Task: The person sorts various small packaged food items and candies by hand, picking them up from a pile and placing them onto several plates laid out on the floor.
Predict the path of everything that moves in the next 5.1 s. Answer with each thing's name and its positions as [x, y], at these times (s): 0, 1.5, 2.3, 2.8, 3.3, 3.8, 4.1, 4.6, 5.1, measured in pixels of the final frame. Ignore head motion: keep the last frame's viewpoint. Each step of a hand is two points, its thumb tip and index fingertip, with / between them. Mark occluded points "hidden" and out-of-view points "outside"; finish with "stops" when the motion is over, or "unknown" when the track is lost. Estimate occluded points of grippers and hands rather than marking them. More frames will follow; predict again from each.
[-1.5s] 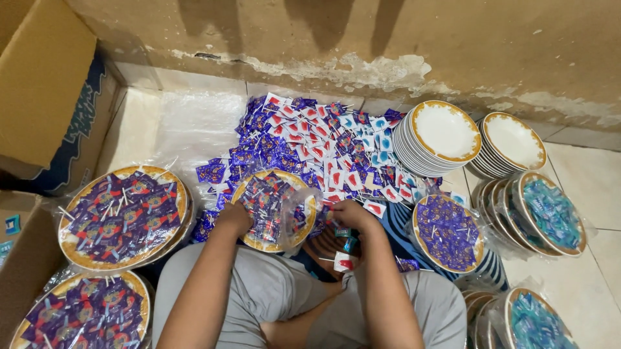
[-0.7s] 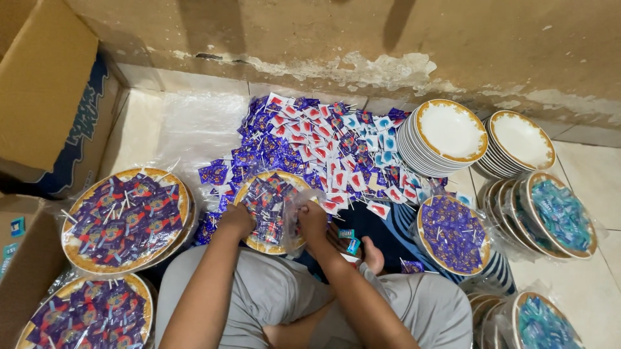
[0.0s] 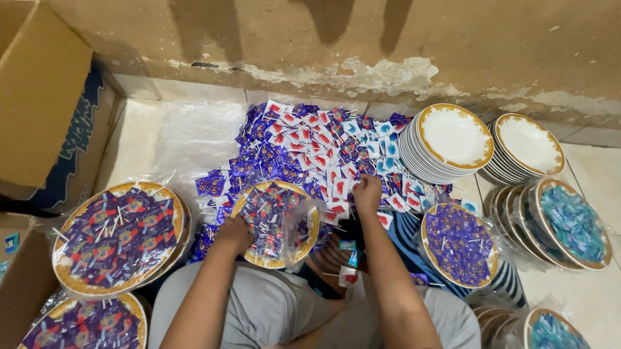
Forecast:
purple wrapped lollipop: [360, 181] [300, 225] [300, 230] hidden hidden hidden hidden hidden hidden
purple wrapped lollipop: hidden hidden hidden hidden [388, 182] [342, 210] [304, 220] [303, 223] hidden
left hand: [253, 235]/[238, 224] [253, 231]/[239, 219] [256, 231]/[241, 222] [254, 230]/[239, 221] [253, 227]/[237, 217] [257, 223]/[242, 215] stops
right hand: [362, 184]/[360, 178] [301, 220]/[308, 214] [292, 219]/[302, 217] [397, 200]/[403, 204] [389, 179]/[390, 181] [361, 209]/[360, 208] [308, 223]/[306, 221] [306, 214]/[309, 214] [391, 186]/[391, 187]

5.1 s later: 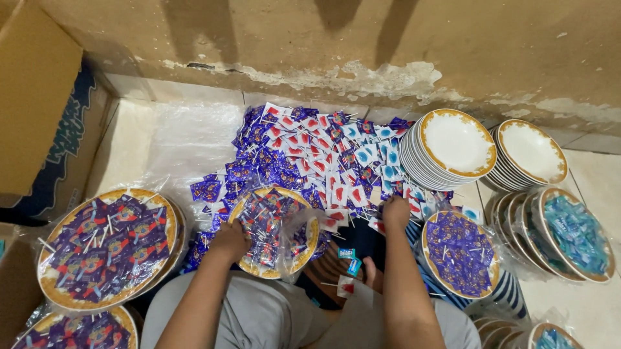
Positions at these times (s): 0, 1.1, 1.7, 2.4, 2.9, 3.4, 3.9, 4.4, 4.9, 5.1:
purple wrapped lollipop: [384, 205] [301, 239] [293, 241] hidden hidden hidden hidden hidden hidden hidden
purple wrapped lollipop: hidden hidden hidden [386, 188] [365, 185] [300, 231] [298, 234] hidden hidden hidden
left hand: [251, 242]/[235, 225] [252, 238]/[237, 225] [252, 238]/[236, 226] [241, 240]/[225, 227] [248, 234]/[233, 224] [250, 239]/[234, 222] [251, 239]/[234, 224] [247, 239]/[230, 223] [245, 231]/[229, 223] [251, 230]/[235, 220]
right hand: [391, 199]/[391, 200] [312, 246]/[315, 244] [288, 242]/[293, 242] [380, 196]/[380, 191] [375, 201]/[375, 194] [311, 221]/[311, 222] [307, 224]/[313, 225] [368, 165]/[367, 160] [366, 182]/[368, 177] [383, 183]/[387, 178]

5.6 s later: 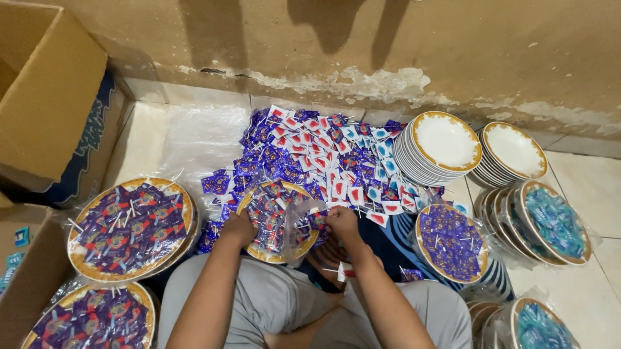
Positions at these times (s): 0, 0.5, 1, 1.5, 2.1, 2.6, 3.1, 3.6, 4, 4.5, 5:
gold-rimmed plate of lollipops in a clear plastic bag: [278, 222] [277, 223] [276, 225] [277, 223] [276, 221] [276, 221] [274, 221] [268, 230] [267, 229] [271, 227] [272, 226]
purple wrapped lollipop: [316, 220] [301, 230] hidden hidden hidden hidden hidden hidden hidden hidden hidden
purple wrapped lollipop: hidden hidden [372, 192] [338, 206] [318, 218] [298, 230] hidden hidden hidden hidden hidden
purple wrapped lollipop: hidden hidden hidden hidden hidden hidden hidden hidden hidden [354, 200] [341, 213]
left hand: [258, 229]/[243, 213] [257, 229]/[242, 213] [255, 229]/[241, 218] [256, 228]/[241, 215] [256, 227]/[242, 212] [257, 227]/[241, 211] [255, 229]/[239, 211] [245, 234]/[229, 221] [244, 232]/[229, 222] [251, 234]/[236, 219] [251, 233]/[237, 217]
right hand: [324, 220]/[328, 217] [302, 228]/[310, 229] [365, 200]/[377, 185] [340, 204]/[340, 191] [320, 214]/[326, 212] [294, 236]/[298, 234] [324, 211]/[326, 213] [383, 194]/[381, 192] [393, 187]/[389, 191] [352, 202]/[357, 198] [347, 217]/[350, 218]

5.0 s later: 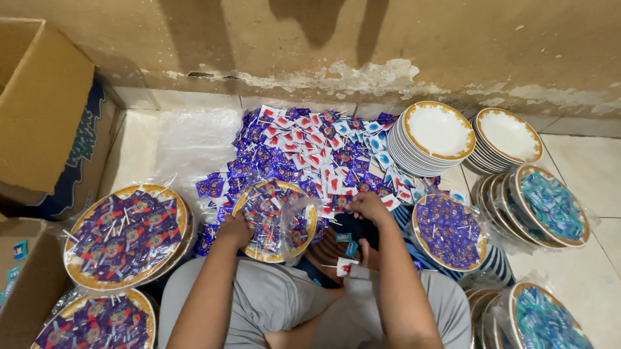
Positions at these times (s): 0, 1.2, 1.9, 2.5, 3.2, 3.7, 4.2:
purple wrapped lollipop: hidden hidden [360, 187] [297, 214] hidden hidden hidden
right hand: [348, 207]/[350, 208] [347, 195]/[349, 191] [360, 190]/[363, 185] [299, 213]/[300, 213] [313, 204]/[314, 211] [338, 197]/[357, 194] [390, 184]/[390, 188]

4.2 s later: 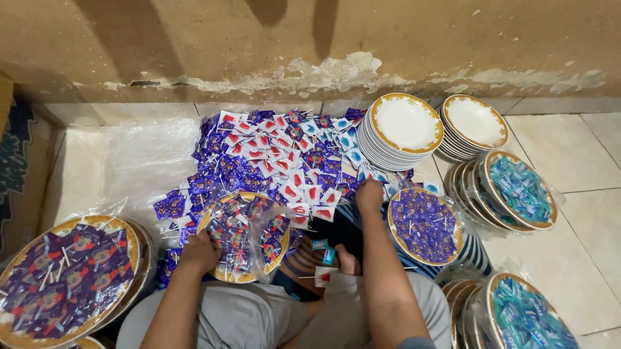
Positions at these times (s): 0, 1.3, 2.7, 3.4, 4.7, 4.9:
gold-rimmed plate of lollipops in a clear plastic bag: [243, 237] [244, 235] [242, 238] [241, 240] [253, 233] [255, 233]
purple wrapped lollipop: [367, 178] [278, 225] hidden hidden hidden hidden
purple wrapped lollipop: hidden hidden hidden [334, 186] [282, 240] [286, 225]
left hand: [220, 249]/[203, 235] [223, 245]/[207, 237] [218, 249]/[205, 226] [217, 250]/[205, 229] [239, 258]/[221, 225] [240, 258]/[221, 224]
right hand: [364, 183]/[365, 187] [284, 223]/[287, 222] [365, 186]/[364, 184] [331, 189]/[337, 180] [280, 234]/[279, 233] [293, 219]/[292, 220]

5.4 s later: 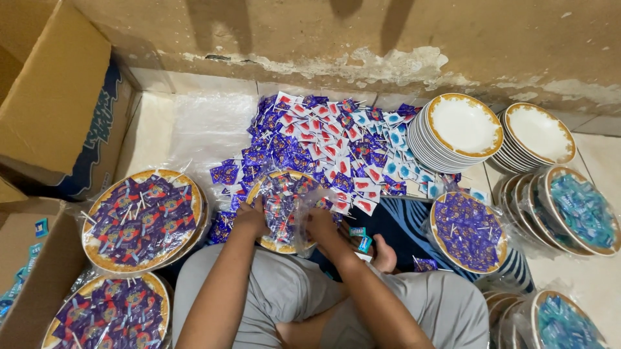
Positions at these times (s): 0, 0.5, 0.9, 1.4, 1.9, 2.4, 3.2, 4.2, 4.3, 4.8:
purple wrapped lollipop: hidden hidden hidden hidden [387, 186] [379, 181] [318, 207] [302, 224] hidden hidden
left hand: [271, 232]/[258, 198] [271, 229]/[256, 199] [263, 231]/[249, 202] [263, 226]/[250, 200] stops
right hand: [304, 223]/[305, 222] [393, 175]/[392, 170] [382, 187]/[376, 170] [384, 187]/[386, 177] [400, 184]/[398, 175] [382, 176]/[382, 176] [328, 206]/[327, 207] [300, 218]/[305, 220] [302, 211]/[304, 213] [299, 215]/[300, 215]

